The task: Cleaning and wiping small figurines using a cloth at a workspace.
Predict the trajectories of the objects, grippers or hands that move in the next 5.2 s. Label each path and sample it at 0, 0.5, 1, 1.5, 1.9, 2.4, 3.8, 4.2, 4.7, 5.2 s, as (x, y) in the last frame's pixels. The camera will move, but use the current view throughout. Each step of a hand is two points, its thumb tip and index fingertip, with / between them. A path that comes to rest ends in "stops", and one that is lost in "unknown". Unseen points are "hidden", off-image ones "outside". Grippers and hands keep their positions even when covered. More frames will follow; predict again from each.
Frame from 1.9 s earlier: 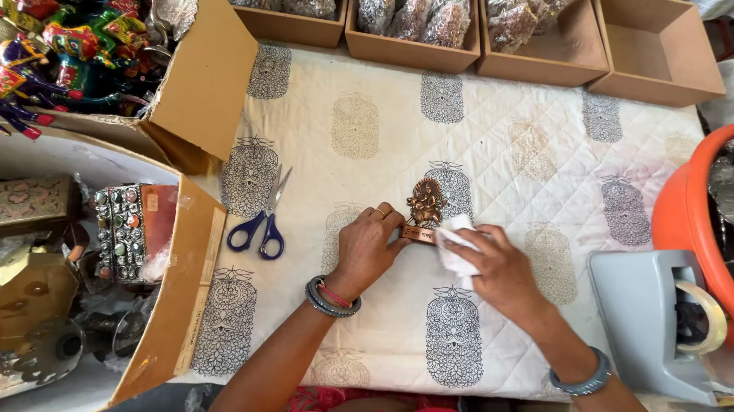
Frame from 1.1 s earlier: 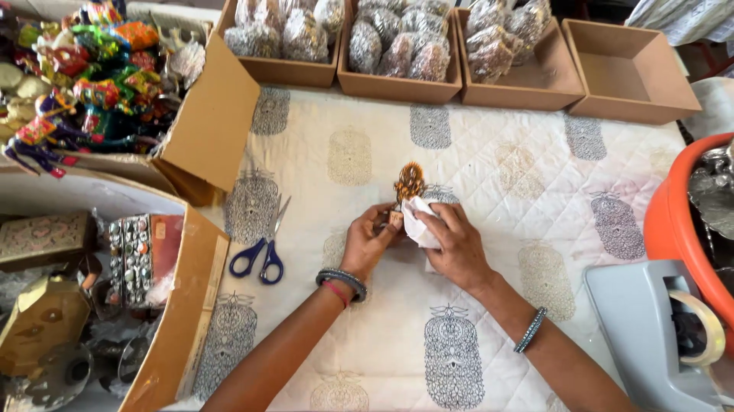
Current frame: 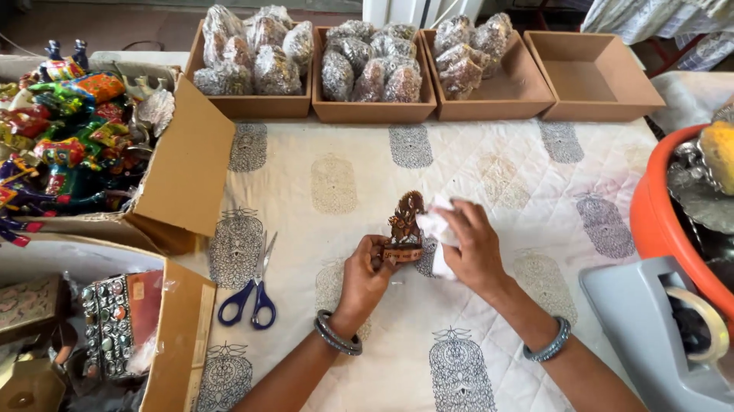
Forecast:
white wiping cloth: (440, 230) (424, 243) (408, 243) (432, 231) (423, 235) (435, 224) (434, 238) (407, 258) (436, 229) (424, 248)
right hand: (448, 237)/(437, 208) (432, 256)/(415, 243) (430, 259)/(396, 241) (437, 235)/(425, 208) (441, 250)/(422, 221) (453, 234)/(436, 204) (440, 252)/(430, 237) (406, 288)/(396, 251) (453, 241)/(434, 212) (431, 263)/(416, 242)

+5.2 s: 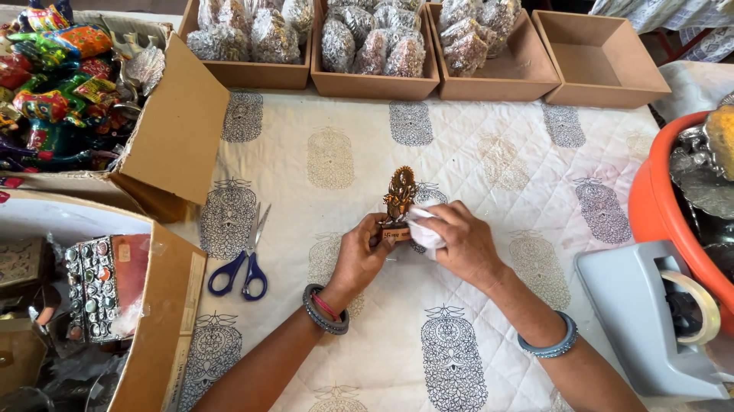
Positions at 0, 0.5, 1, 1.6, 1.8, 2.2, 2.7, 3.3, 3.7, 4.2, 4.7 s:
copper-colored deity figurine: (399, 205) (410, 190) (409, 214) (402, 205) (406, 207) (403, 199) (405, 201) (404, 206) (400, 203) (403, 205) (408, 194)
white wiping cloth: (425, 229) (409, 224) (440, 206) (432, 225) (438, 207) (410, 231) (419, 234) (439, 232) (420, 221) (458, 192) (409, 229)
right hand: (431, 244)/(418, 222) (425, 242)/(399, 219) (452, 217)/(440, 183) (442, 237)/(431, 223) (450, 223)/(437, 189) (429, 250)/(400, 226) (420, 250)/(413, 225) (449, 234)/(434, 218) (439, 240)/(414, 205) (472, 214)/(458, 186) (420, 243)/(404, 227)

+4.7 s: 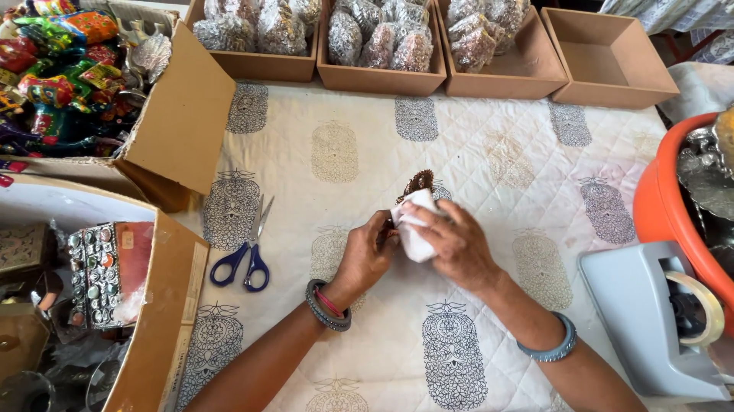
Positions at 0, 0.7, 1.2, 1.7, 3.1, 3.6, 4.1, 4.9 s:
copper-colored deity figurine: (413, 190) (403, 201) (408, 196) (407, 205) stops
white wiping cloth: (414, 225) (430, 224) (412, 231) (432, 210) (434, 227) (432, 225) (424, 217) (421, 217)
right hand: (424, 239)/(409, 223) (433, 235)/(420, 216) (411, 260)/(403, 223) (443, 226)/(427, 193) (446, 232)/(428, 217) (439, 239)/(427, 221) (429, 234)/(419, 218) (437, 236)/(413, 211)

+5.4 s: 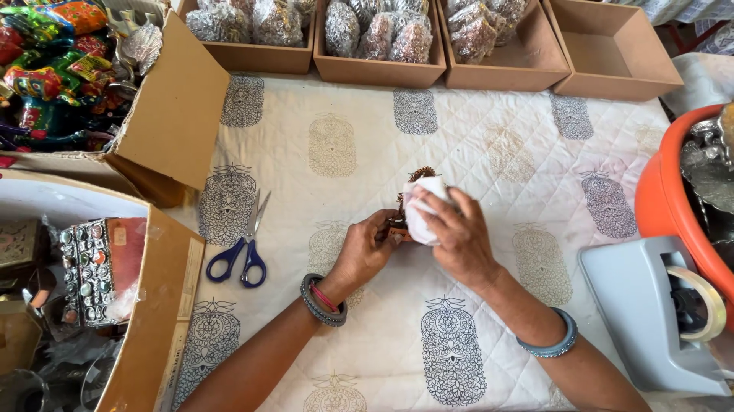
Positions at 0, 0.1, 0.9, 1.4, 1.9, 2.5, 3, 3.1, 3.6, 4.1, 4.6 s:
copper-colored deity figurine: (406, 204) (413, 191) (409, 205) (406, 200) (408, 206) (407, 206) (412, 200) (409, 204) (414, 198) (393, 214) (395, 203)
white wiping cloth: (423, 208) (411, 226) (435, 196) (421, 226) (425, 207) (425, 213) (426, 229) (432, 225) (448, 237) (421, 230) (391, 238)
left hand: (397, 237)/(398, 215) (395, 238)/(396, 216) (397, 237)/(397, 216) (396, 237)/(396, 216) (399, 237)/(398, 215) (399, 238)/(399, 215) (397, 238)/(398, 217) (398, 237)/(398, 217) (394, 228)/(398, 210) (394, 226)/(376, 186) (357, 202)/(385, 184)
right hand: (430, 227)/(417, 207) (428, 246)/(405, 223) (442, 220)/(429, 179) (433, 243)/(420, 219) (436, 223)/(417, 196) (441, 229)/(416, 200) (433, 245)/(411, 228) (439, 239)/(423, 227) (429, 229)/(432, 220) (418, 253)/(412, 220) (400, 262)/(372, 231)

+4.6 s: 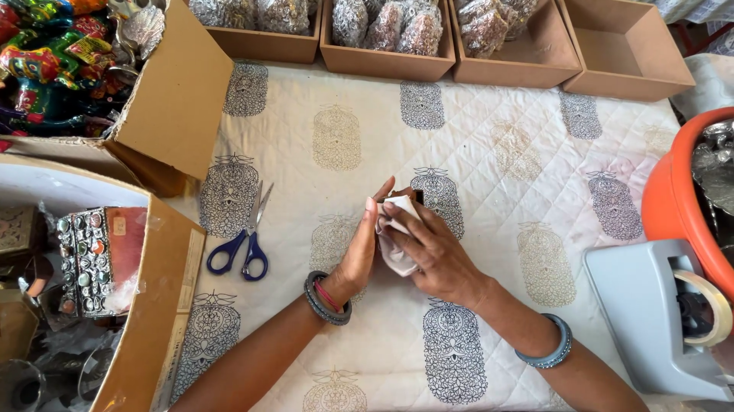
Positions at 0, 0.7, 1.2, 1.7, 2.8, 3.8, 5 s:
copper-colored deity figurine: (404, 199) (407, 204) (398, 216) (393, 219) (402, 199) (420, 207) (409, 197)
white wiping cloth: (398, 235) (401, 232) (447, 201) (430, 228) (411, 232) (461, 208) (455, 203)
left hand: (365, 197)/(393, 179) (373, 205)/(394, 179) (368, 197)/(391, 183) (366, 199)/(389, 185) (383, 213)/(396, 182) (419, 241)/(419, 223) (410, 231)/(407, 213)
right hand: (406, 259)/(379, 227) (414, 253)/(387, 215) (461, 223)/(444, 194) (438, 245)/(422, 232) (404, 238)/(397, 210) (455, 203)/(455, 180) (454, 217)/(447, 197)

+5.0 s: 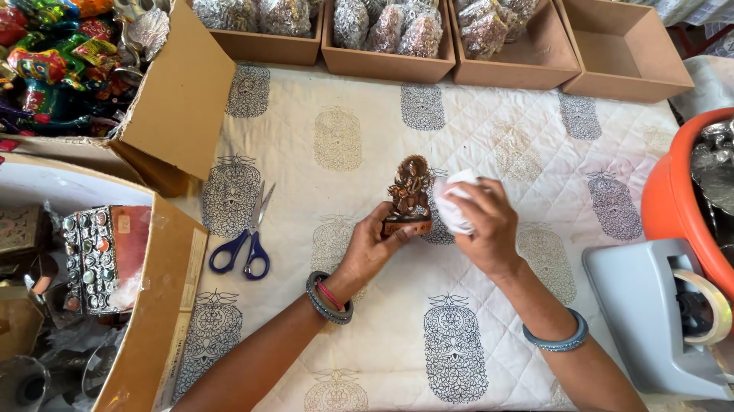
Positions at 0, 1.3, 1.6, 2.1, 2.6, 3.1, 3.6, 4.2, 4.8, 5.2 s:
white wiping cloth: (455, 203) (419, 225) (428, 216) (434, 219) (436, 212) (408, 235) (424, 230) (441, 199) (440, 219) (420, 214)
left hand: (411, 230)/(407, 212) (407, 241)/(405, 221) (411, 240)/(407, 223) (410, 232)/(405, 216) (411, 227)/(405, 212) (392, 227)/(394, 207) (397, 230)/(395, 212) (413, 234)/(407, 216) (405, 229)/(400, 212) (405, 235)/(401, 216)
right hand: (454, 216)/(447, 196) (427, 242)/(407, 220) (431, 231)/(415, 208) (438, 238)/(422, 217) (444, 231)/(428, 199) (419, 253)/(399, 228) (422, 242)/(416, 220) (443, 219)/(429, 182) (448, 231)/(437, 214) (429, 234)/(408, 201)

